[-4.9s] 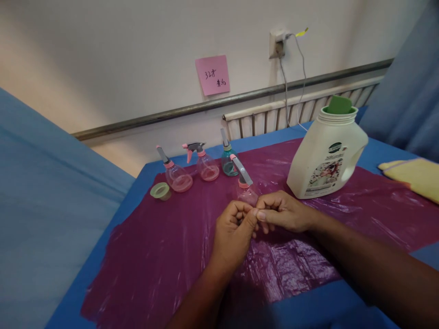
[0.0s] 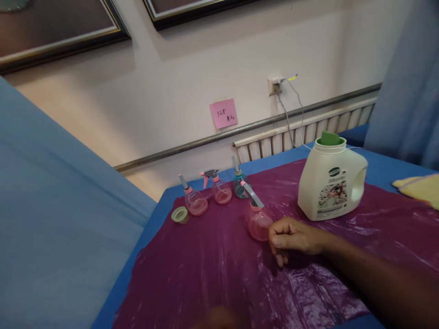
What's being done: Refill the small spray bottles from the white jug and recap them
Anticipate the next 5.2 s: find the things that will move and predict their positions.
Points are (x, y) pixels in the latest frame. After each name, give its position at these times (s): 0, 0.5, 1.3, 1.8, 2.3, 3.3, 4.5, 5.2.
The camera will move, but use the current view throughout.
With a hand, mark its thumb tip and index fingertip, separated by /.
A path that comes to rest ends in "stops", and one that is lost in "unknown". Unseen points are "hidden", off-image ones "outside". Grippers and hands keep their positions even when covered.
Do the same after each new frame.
right hand: (271, 244)/(276, 256) (272, 216)/(275, 232) (269, 215)/(265, 210) (268, 220)/(262, 206) (269, 221)/(263, 208) (274, 223)/(260, 204) (272, 224)/(261, 199) (268, 229)/(258, 202)

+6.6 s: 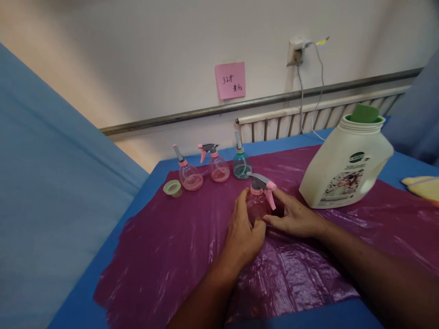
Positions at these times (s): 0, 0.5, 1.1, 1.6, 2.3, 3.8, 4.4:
left hand: (258, 219)/(248, 189) (258, 219)/(248, 188) (259, 220)/(248, 188) (261, 218)/(247, 188) (260, 218)/(247, 189) (244, 204)/(246, 196) (244, 204)/(245, 196)
right hand: (263, 218)/(254, 189) (265, 219)/(255, 189) (266, 220)/(255, 189) (265, 220)/(255, 189) (264, 219)/(253, 189) (265, 209)/(259, 196) (264, 209)/(259, 196)

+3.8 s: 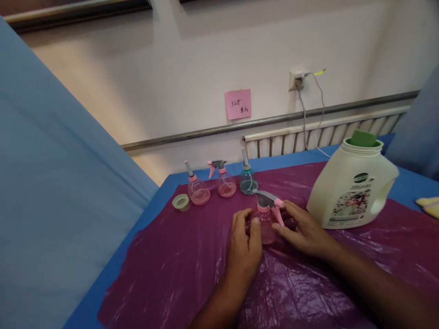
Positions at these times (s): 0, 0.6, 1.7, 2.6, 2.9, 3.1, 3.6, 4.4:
left hand: (253, 220)/(254, 212) (253, 220)/(254, 211) (249, 216)/(252, 216) (254, 226)/(251, 210) (256, 225)/(253, 213) (256, 222)/(252, 215) (262, 227)/(250, 208) (270, 232)/(252, 213)
right hand: (274, 226)/(268, 212) (273, 226)/(267, 213) (274, 221)/(272, 214) (276, 218)/(273, 213) stops

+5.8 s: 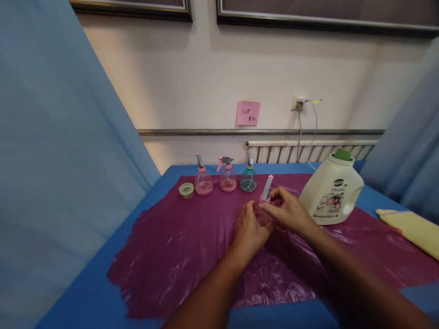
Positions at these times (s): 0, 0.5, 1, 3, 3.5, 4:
clear pink spray bottle body: hidden (265, 216) hidden hidden (273, 220) hidden
grey and pink spray head with tube: (267, 187) (264, 189) (263, 192) (183, 246) (172, 245) (172, 245)
right hand: (262, 203)/(269, 200) (261, 201)/(266, 195) (261, 200)/(265, 196) (200, 237)/(190, 238) (199, 239)/(192, 242) (291, 188)/(286, 180)

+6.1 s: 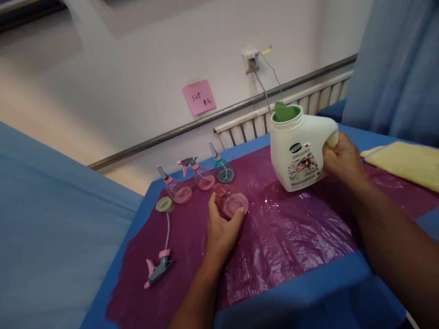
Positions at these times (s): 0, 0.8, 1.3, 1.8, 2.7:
clear pink spray bottle body: (231, 203) (216, 212) (207, 197) (203, 194) (196, 197)
white jug with green spout: (299, 151) (292, 159) (281, 166) (272, 168) (269, 170)
left hand: (240, 208)/(218, 191) (223, 216)/(205, 200) (217, 206)/(196, 184) (210, 206)/(194, 178) (200, 215)/(192, 182)
right hand: (318, 143)/(319, 145) (315, 148)/(311, 141) (303, 151)/(295, 146) (285, 151)/(285, 152) (277, 149)/(284, 148)

